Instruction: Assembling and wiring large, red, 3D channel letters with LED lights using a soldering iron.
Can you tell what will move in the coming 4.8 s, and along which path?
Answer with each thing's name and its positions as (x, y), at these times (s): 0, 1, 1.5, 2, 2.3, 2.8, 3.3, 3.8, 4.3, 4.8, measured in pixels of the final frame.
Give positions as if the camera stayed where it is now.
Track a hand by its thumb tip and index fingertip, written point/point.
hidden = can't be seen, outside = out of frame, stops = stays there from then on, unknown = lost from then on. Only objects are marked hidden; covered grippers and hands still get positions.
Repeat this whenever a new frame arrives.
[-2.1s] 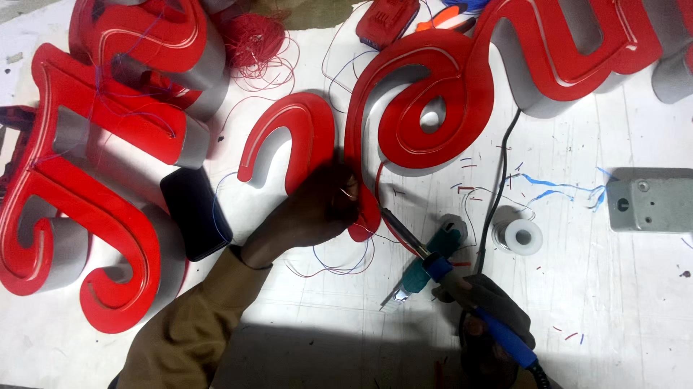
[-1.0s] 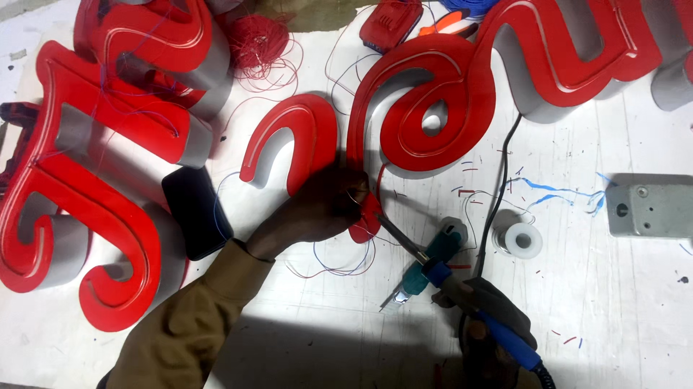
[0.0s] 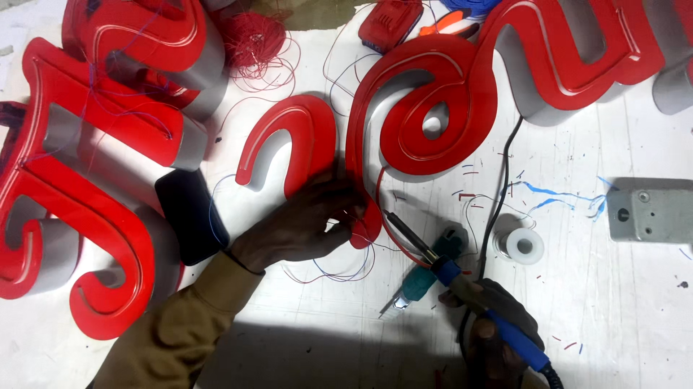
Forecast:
blue-handled soldering iron: (467, 292) (451, 298) (452, 298) (455, 297) (456, 297) (453, 297) (470, 291) (472, 289) (467, 289) (458, 299)
left hand: (350, 222)/(356, 224) (356, 208)/(358, 210) (346, 217)/(365, 216) (360, 219)/(359, 219) (360, 218)/(358, 219) (364, 217)/(356, 221) (356, 222)/(365, 218) (358, 214)/(355, 220) (366, 215)/(361, 214) (361, 210)/(358, 210)
right hand: (489, 326)/(472, 290) (489, 339)/(457, 301) (472, 333)/(456, 297) (478, 327)/(459, 298) (465, 320)/(456, 302) (484, 334)/(460, 300) (492, 324)/(471, 291) (493, 325)/(477, 287) (490, 325)/(476, 287) (488, 337)/(466, 297)

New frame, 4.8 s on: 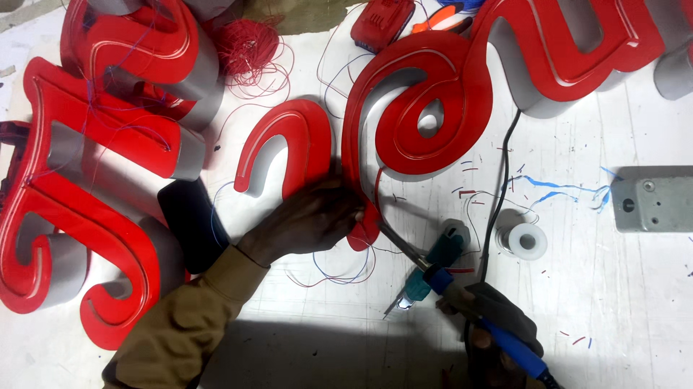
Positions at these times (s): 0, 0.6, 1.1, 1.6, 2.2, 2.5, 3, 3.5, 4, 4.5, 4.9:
blue-handled soldering iron: (459, 298) (449, 302) (444, 300) (444, 299) (443, 299) (443, 297) (442, 299) (444, 300) (444, 300) (466, 310) (464, 306)
right hand: (489, 335)/(467, 296) (467, 332)/(455, 310) (466, 326)/(452, 302) (469, 326)/(449, 297) (461, 325)/(451, 304) (465, 324)/(442, 306) (462, 324)/(448, 298) (465, 324)/(458, 306) (459, 318)/(448, 304) (473, 377)/(476, 347) (506, 327)/(489, 317)

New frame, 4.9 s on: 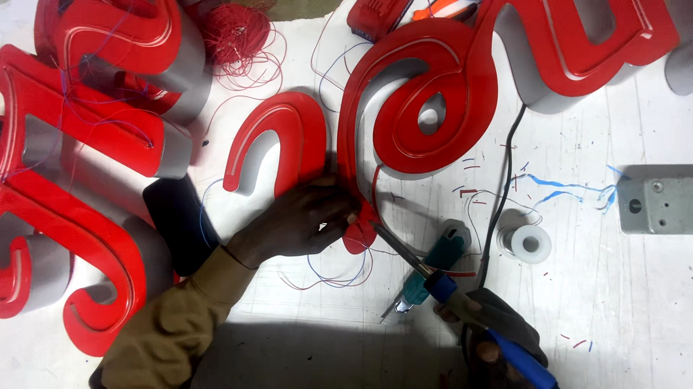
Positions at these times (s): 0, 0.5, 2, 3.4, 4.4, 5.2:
blue-handled soldering iron: (461, 306) (477, 303) (444, 297) (458, 285) (472, 287) (474, 282)
thin red and blue wire pair: (337, 273) (332, 271) (318, 299) (332, 298) (353, 276) (345, 280)
left hand: (354, 217)/(351, 218) (347, 206)/(348, 209) (212, 208)/(229, 193) (305, 260)/(311, 257) (344, 229)/(351, 209) (360, 220)/(354, 222)
right hand: (504, 327)/(487, 317) (506, 350)/(480, 299) (427, 318)/(418, 304) (452, 317)/(441, 293) (493, 318)/(484, 277) (496, 312)/(488, 272)

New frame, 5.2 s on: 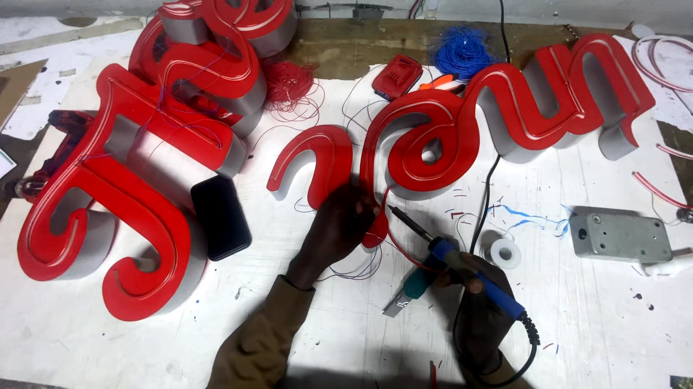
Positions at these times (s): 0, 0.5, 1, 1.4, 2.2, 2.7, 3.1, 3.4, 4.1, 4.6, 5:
blue-handled soldering iron: (459, 263) (455, 264) (463, 260) (446, 249) (443, 251) (442, 242) (457, 265) (454, 277) stops
thin red and blue wire pair: (357, 265) (356, 267) (353, 268) (360, 272) (374, 266) (350, 268) (359, 269) stops
left hand: (377, 211)/(372, 213) (375, 208)/(376, 215) (348, 237)/(356, 207) (365, 253)/(364, 219) (379, 262)/(389, 259) (330, 216)/(331, 213) (349, 223)/(344, 220) stops
right hand: (475, 281)/(470, 258) (471, 283)/(467, 261) (465, 290)/(464, 264) (415, 277)/(428, 272) (393, 271)/(419, 276) (425, 282)/(425, 265) (481, 296)/(464, 261) (480, 297)/(471, 274) (473, 295)/(467, 273) (474, 297)/(465, 271) (478, 299)/(470, 272)

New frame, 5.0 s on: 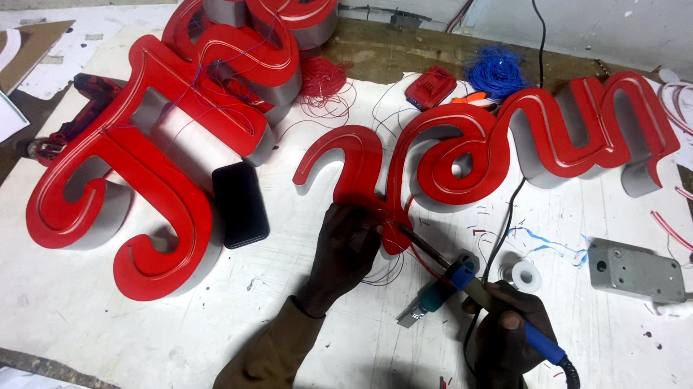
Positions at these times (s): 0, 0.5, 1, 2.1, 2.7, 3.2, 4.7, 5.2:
blue-handled soldering iron: (480, 293) (475, 292) (476, 293) (474, 292) (477, 292) (477, 291) (522, 292) (539, 295)
thin red and blue wire pair: (384, 272) (384, 273) (383, 275) (383, 274) (383, 274) (382, 274) (402, 278) (375, 287)
left hand: (381, 229)/(379, 219) (382, 230)/(379, 219) (382, 230)/(380, 220) (382, 228)/(378, 221) (383, 231)/(381, 219) (383, 231)/(380, 219) (407, 240)/(396, 234) (412, 250)/(401, 252)
right hand: (508, 320)/(496, 292) (505, 317)/(493, 289) (508, 318)/(492, 289) (506, 319)/(493, 289) (507, 317)/(494, 288) (507, 318)/(495, 287) (563, 329)/(540, 292) (588, 333)/(560, 295)

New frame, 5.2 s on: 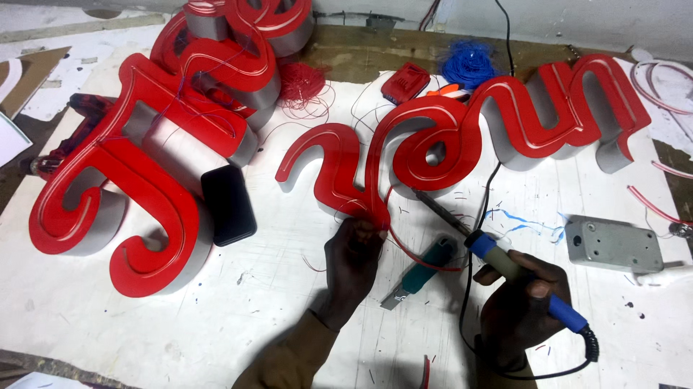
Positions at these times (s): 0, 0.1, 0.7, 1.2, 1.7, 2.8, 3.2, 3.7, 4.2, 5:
blue-handled soldering iron: (499, 260) (520, 261) (510, 250) (504, 243) (508, 245) (493, 246) (486, 250) (466, 254) (471, 249) (468, 249)
thin red and blue wire pair: (352, 268) (373, 274) (352, 273) (358, 273) (364, 263) (330, 262) stops
left hand: (384, 231)/(374, 234) (385, 237)/(375, 229) (379, 234)/(373, 235) (375, 233)/(370, 237) (358, 221)/(368, 214) (379, 234)/(374, 232) (381, 233)/(365, 222) (381, 232)/(365, 222) (384, 233)/(369, 221) (381, 233)/(368, 216)
right hand: (539, 289)/(520, 260) (558, 289)/(535, 259) (542, 278)/(528, 253) (536, 268)/(521, 246) (543, 268)/(525, 246) (521, 261)/(516, 246) (514, 261)/(502, 247) (486, 259)/(478, 250) (492, 255)/(482, 244) (490, 254)/(479, 243)

